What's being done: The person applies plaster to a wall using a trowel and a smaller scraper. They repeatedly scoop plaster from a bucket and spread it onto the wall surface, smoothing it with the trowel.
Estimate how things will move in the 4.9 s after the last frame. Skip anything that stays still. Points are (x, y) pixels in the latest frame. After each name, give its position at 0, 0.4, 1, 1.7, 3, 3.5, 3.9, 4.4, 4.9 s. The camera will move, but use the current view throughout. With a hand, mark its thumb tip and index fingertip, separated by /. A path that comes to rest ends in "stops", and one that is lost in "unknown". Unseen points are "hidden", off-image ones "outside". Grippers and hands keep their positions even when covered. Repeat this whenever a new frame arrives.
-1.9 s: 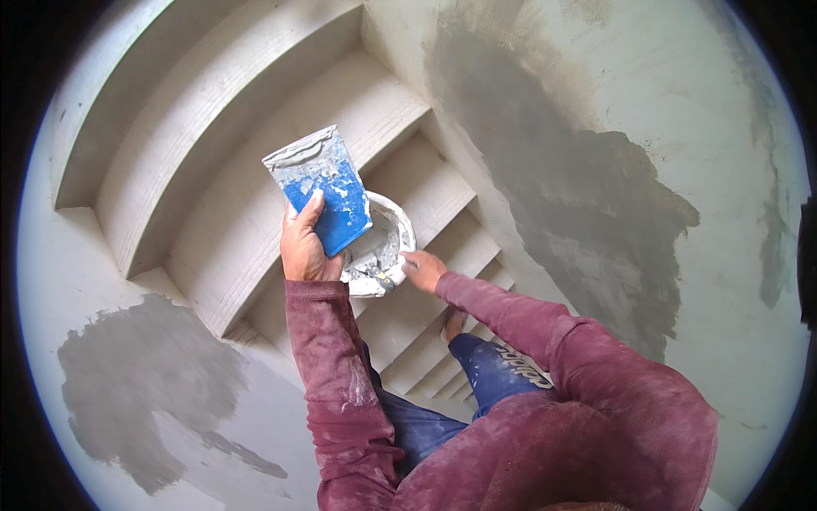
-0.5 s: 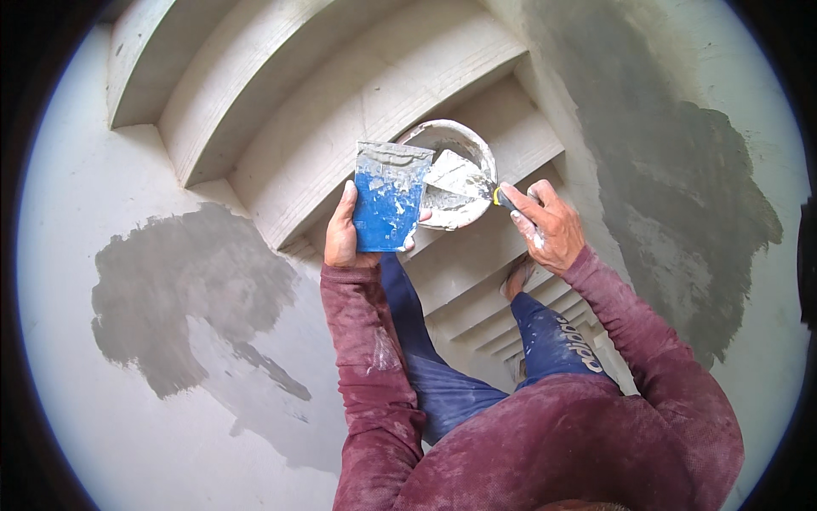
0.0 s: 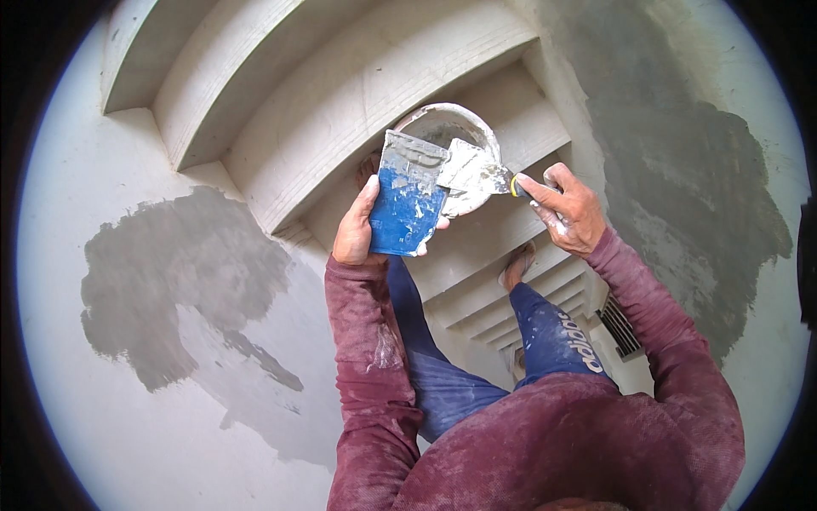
blue plastic plastering trowel: (408, 194) (424, 211) (410, 204) (421, 206) (409, 180) (408, 195) (415, 190) (435, 184) (459, 188)
metal scraper with black and yellow handle: (495, 179) (487, 185) (507, 186) (494, 161) (471, 203) (481, 197) (495, 150) (500, 174) (486, 187)
left hand: (373, 178)/(417, 169) (395, 192)/(433, 186) (375, 187)/(417, 179) (388, 187)/(427, 180) (411, 214)/(366, 161) (406, 220)/(361, 161) (408, 218)/(374, 159) (445, 220)/(431, 180) (470, 216)/(459, 179)
right hand: (542, 206)/(524, 179) (534, 211)/(515, 186) (549, 215)/(535, 185) (537, 197)/(517, 168) (509, 229)/(496, 202) (523, 209)/(504, 188) (527, 169)/(515, 158) (525, 194)/(499, 202) (510, 200)/(488, 213)

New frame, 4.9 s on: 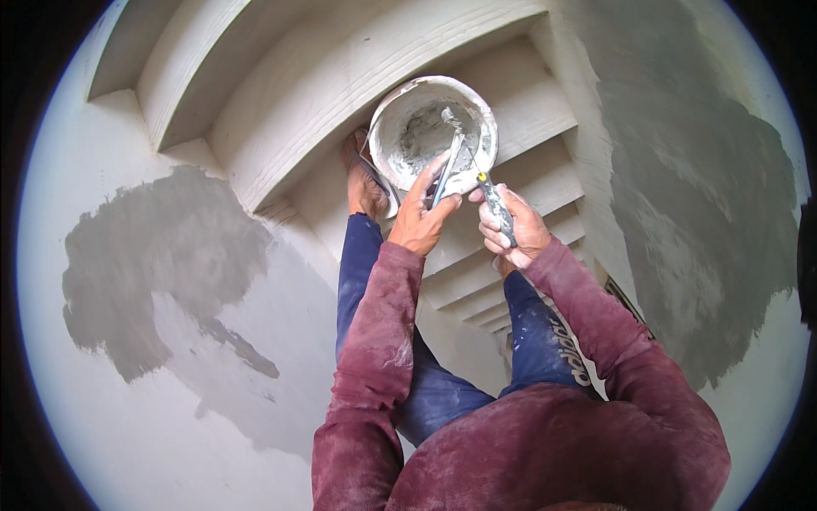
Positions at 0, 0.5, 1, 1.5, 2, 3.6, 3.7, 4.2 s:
blue plastic plastering trowel: (447, 170) (447, 173) (423, 161) (416, 170) (407, 181) (414, 172) (429, 176) (415, 161)
metal scraper with black and yellow handle: (477, 170) (489, 180) (491, 154) (486, 143) (486, 187) (464, 153) (457, 152) (463, 191)
left hand: (457, 202)/(448, 160) (456, 196)/(445, 157) (431, 188)/(433, 170) (416, 202)/(415, 174) (395, 216)/(399, 179) (420, 191)/(423, 179) (431, 203)/(431, 185) (421, 191)/(421, 171)
right hand: (504, 186)/(478, 199) (515, 199)/(490, 216) (506, 191)/(509, 160) (514, 184)/(508, 153) (532, 201)/(507, 178) (477, 191)/(479, 163) (474, 191)/(474, 161) (500, 221)/(485, 196)

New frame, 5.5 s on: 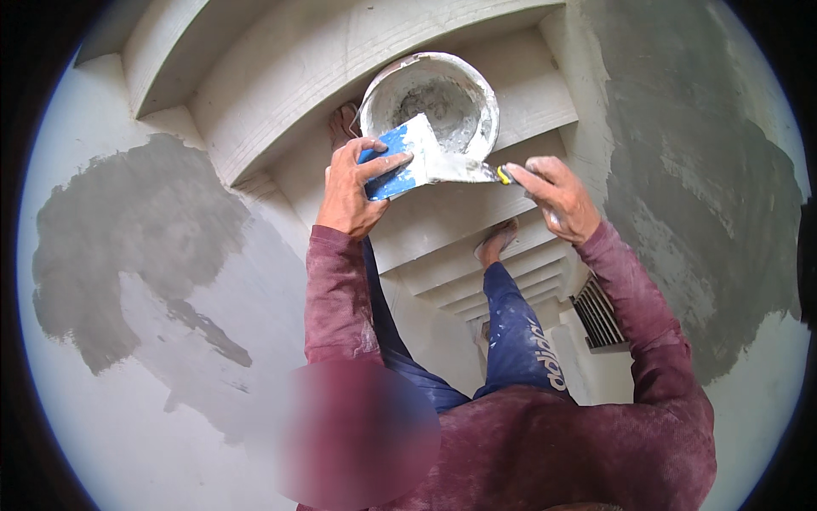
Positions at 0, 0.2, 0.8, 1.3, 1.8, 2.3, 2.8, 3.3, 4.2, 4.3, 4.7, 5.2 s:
blue plastic plastering trowel: (400, 158) (405, 162) hidden hidden hidden (268, 56) (298, 177) outside (393, 360) (364, 314) (415, 251) (729, 404)
metal scraper with black and yellow handle: (485, 172) (464, 117) (419, 116) (413, 122) (410, 115) (403, 113) (605, 147) hidden (530, 164) (454, 163) hidden hidden
left hand: (384, 192)/(406, 155) (378, 198)/(405, 162) (255, 90)/(243, 64) (233, 58)/(235, 42) (260, 25)/(268, 20) (253, 23)/(262, 21) (300, 201)/(307, 157) outside (390, 404)/(360, 302) (362, 361)/(344, 284) (379, 314)/(432, 206) unknown
right hand: (540, 192)/(514, 169) (517, 138)/(490, 114) (459, 117)/(457, 113) (450, 119)/(441, 111) (440, 115)/(433, 115) (436, 116)/(424, 115) (596, 196)/(574, 132) (756, 322)/(785, 359) (498, 162)/(470, 135) (440, 168)/(426, 158) (447, 182)/(446, 169) unknown

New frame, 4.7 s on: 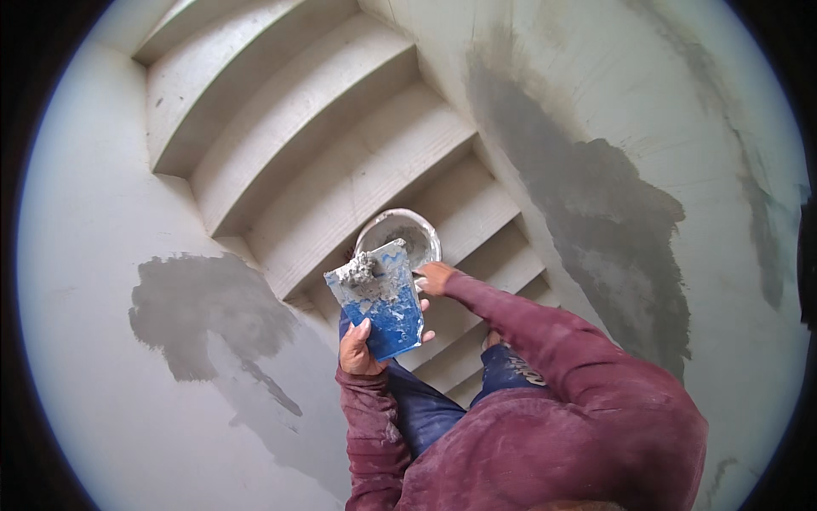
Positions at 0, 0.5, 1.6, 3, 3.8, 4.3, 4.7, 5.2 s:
blue plastic plastering trowel: (378, 300) (419, 291) (450, 107) (452, 47) (543, 139) (447, 66) (493, 65) (578, 181)
left hand: (366, 319)/(385, 286) (359, 315)/(409, 255) (430, 95)/(456, 97) (450, 46)/(448, 55) (558, 153)/(544, 142) (452, 71)/(448, 71) (498, 65)/(493, 80) (588, 201)/(578, 194)

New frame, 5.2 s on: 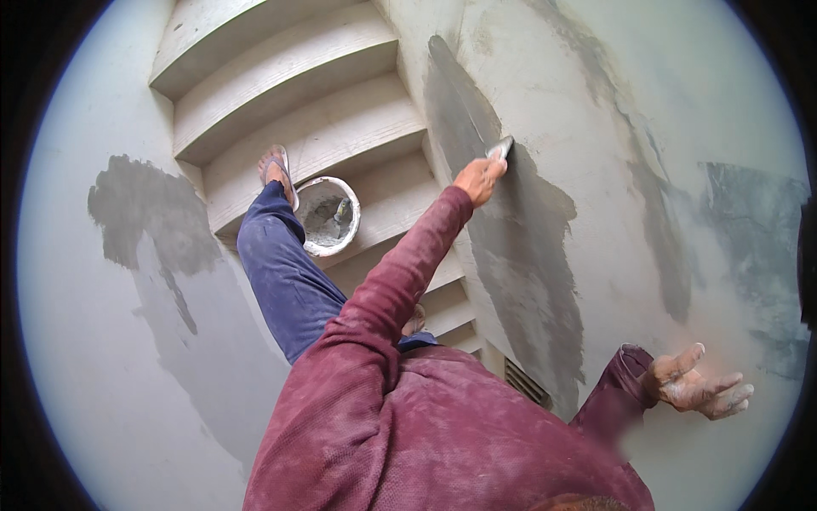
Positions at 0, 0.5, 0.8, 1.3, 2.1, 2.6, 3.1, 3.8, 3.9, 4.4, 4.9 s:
blue plastic plastering trowel: (499, 152) (413, 69) (426, 58) (410, 84) (438, 100) (490, 182) (413, 79) (438, 96) (445, 107) (524, 203) (404, 62)
left hand: (505, 166)/(500, 169) (412, 73)/(413, 71) (426, 62)/(423, 61) (407, 83)/(409, 89) (438, 98)/(438, 100) (491, 192)/(491, 197) (413, 77)/(414, 77) (447, 79)/(444, 95) (454, 93)/(454, 104) (535, 225)/(527, 205) (404, 64)/(403, 68)
right hand: (704, 341)/(742, 369) (708, 378)/(736, 389) (711, 355)/(749, 374) (716, 357)/(753, 373) (714, 361)/(749, 375) (714, 348)/(748, 359) (708, 344)/(749, 359) (707, 344)/(749, 356) (708, 343)/(749, 354) stops

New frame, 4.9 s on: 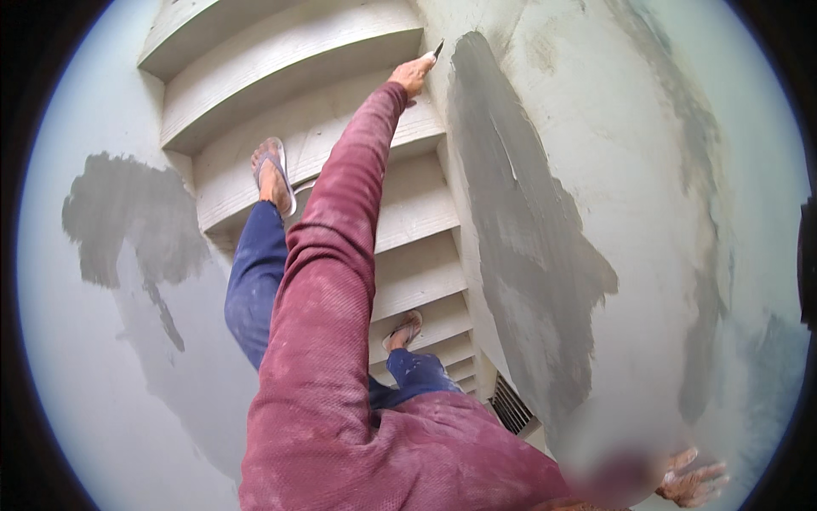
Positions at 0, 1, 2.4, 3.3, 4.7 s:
blue plastic plastering trowel: (433, 56) (522, 208) (534, 185) (436, 92) (454, 81)
left hand: (433, 59)/(431, 62) (521, 221)/(517, 224) (543, 198)/(527, 192) (438, 97)/(433, 94) (451, 87)/(451, 93)
right hand: (700, 446)/(727, 461) (707, 448)/(731, 460) (686, 492)/(710, 497) (690, 483)/(706, 493) (697, 452)/(721, 459)

